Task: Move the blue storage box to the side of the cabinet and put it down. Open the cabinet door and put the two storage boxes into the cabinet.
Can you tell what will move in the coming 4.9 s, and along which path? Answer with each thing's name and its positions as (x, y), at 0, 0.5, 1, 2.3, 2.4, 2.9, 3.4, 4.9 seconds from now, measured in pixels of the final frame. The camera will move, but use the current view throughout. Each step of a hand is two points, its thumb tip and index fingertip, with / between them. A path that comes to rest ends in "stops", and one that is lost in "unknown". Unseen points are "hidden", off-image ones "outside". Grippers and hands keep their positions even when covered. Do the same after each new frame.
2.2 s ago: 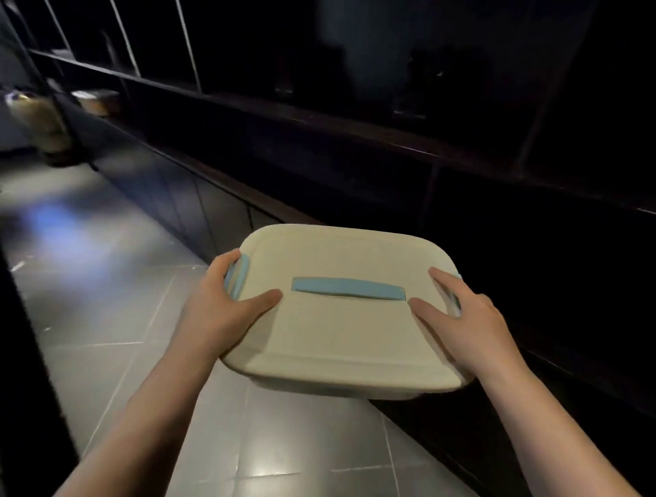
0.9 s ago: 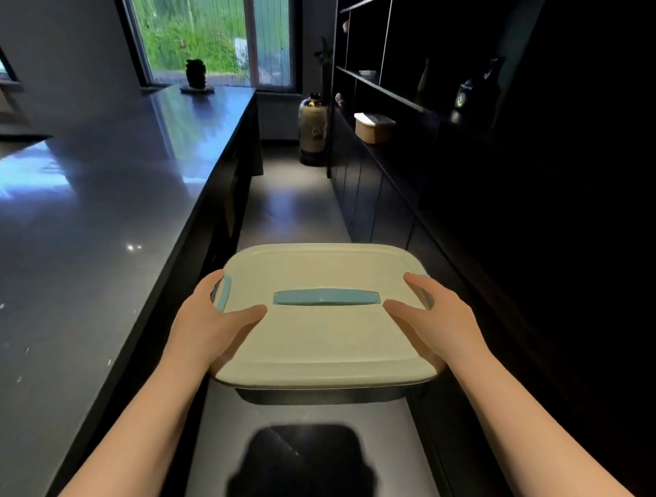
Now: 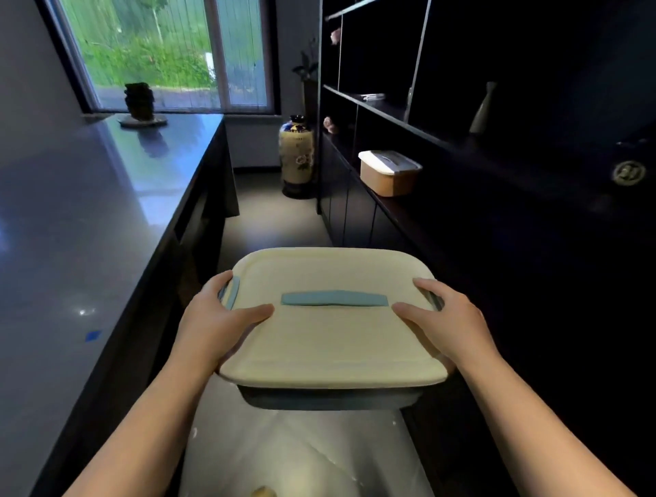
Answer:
blue storage box with white lid: (334, 320) (365, 237) (406, 216) (432, 202) stops
dark cabinet door, right-hinged: hidden hidden hidden (376, 199) (376, 199) (389, 244) (391, 269) (393, 404)
left hand: (271, 307)/(234, 266) (328, 206)/(318, 185) (379, 192)/(373, 174) (382, 188)/(392, 181) (366, 196)/(375, 190) (367, 213)/(378, 212) (360, 211)/(363, 213) (345, 207)/(353, 209)
right hand: (395, 301)/(415, 272) (394, 221)/(417, 214) (425, 199)/(443, 199) (402, 187)/(408, 188) (382, 192)/(385, 187) (368, 211)/(381, 203) (355, 212)/(365, 208) (334, 229)/(349, 230)

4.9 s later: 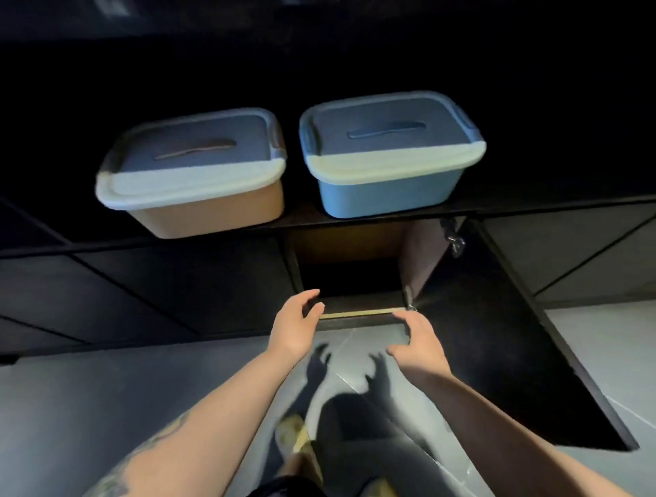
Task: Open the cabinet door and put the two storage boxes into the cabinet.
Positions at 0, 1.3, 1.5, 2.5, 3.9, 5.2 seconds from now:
orange storage box with white lid: (195, 172) (195, 172) (195, 172) (195, 172) (162, 309) (257, 290)
dark cabinet door, left-hinged: (195, 287) (173, 310) (159, 330) (102, 379) stops
left hand: (320, 305)/(318, 289) (219, 347)/(206, 325) (161, 406)/(146, 381) (34, 338)/(33, 312) (84, 336)/(46, 306) (231, 305)/(222, 298)
right hand: (392, 350)/(391, 314) (238, 348)/(238, 344) (182, 417)/(184, 405) (93, 337)/(92, 311) (216, 313)/(264, 261) (278, 297)/(291, 291)

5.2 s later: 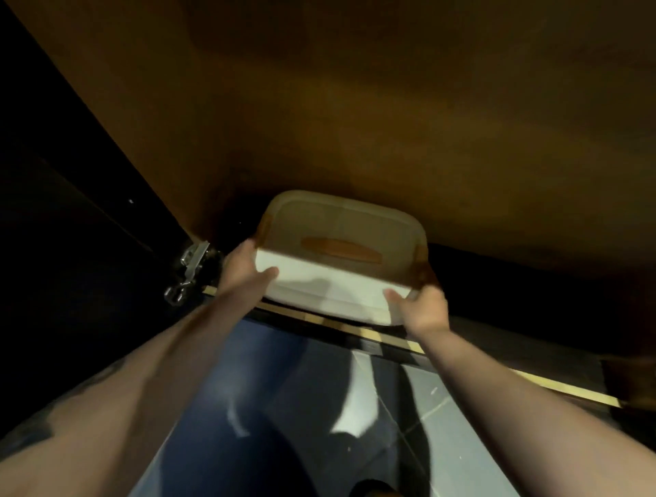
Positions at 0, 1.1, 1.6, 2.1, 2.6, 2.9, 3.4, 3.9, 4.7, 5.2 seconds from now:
blue storage box with white lid: hidden hidden hidden hidden hidden outside (547, 323) (538, 297) stops
dark cabinet door, left-hinged: (72, 256) (72, 256) (72, 256) (72, 256) (72, 256) (72, 256) (72, 256) (72, 256) (72, 256) (17, 278)

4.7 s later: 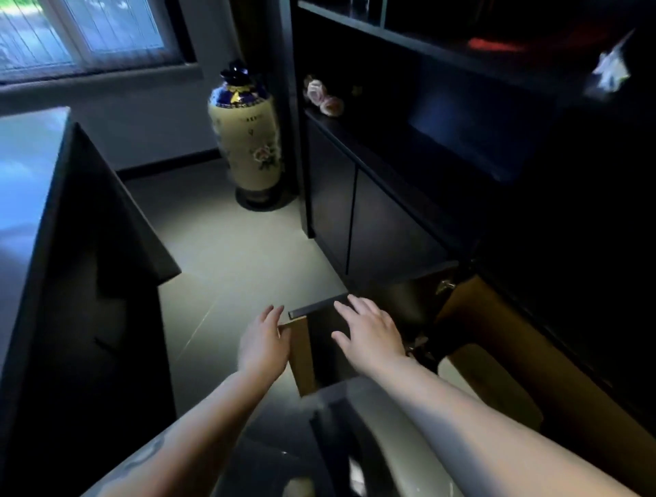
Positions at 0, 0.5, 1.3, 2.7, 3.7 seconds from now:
dark cabinet door, left-hinged: (384, 307) (366, 310) (503, 384) outside outside
left hand: (288, 322)/(279, 300) (287, 330)/(291, 319) outside/(552, 470) unknown
right hand: (334, 326)/(337, 295) (306, 325)/(307, 309) (558, 486)/(548, 457) unknown

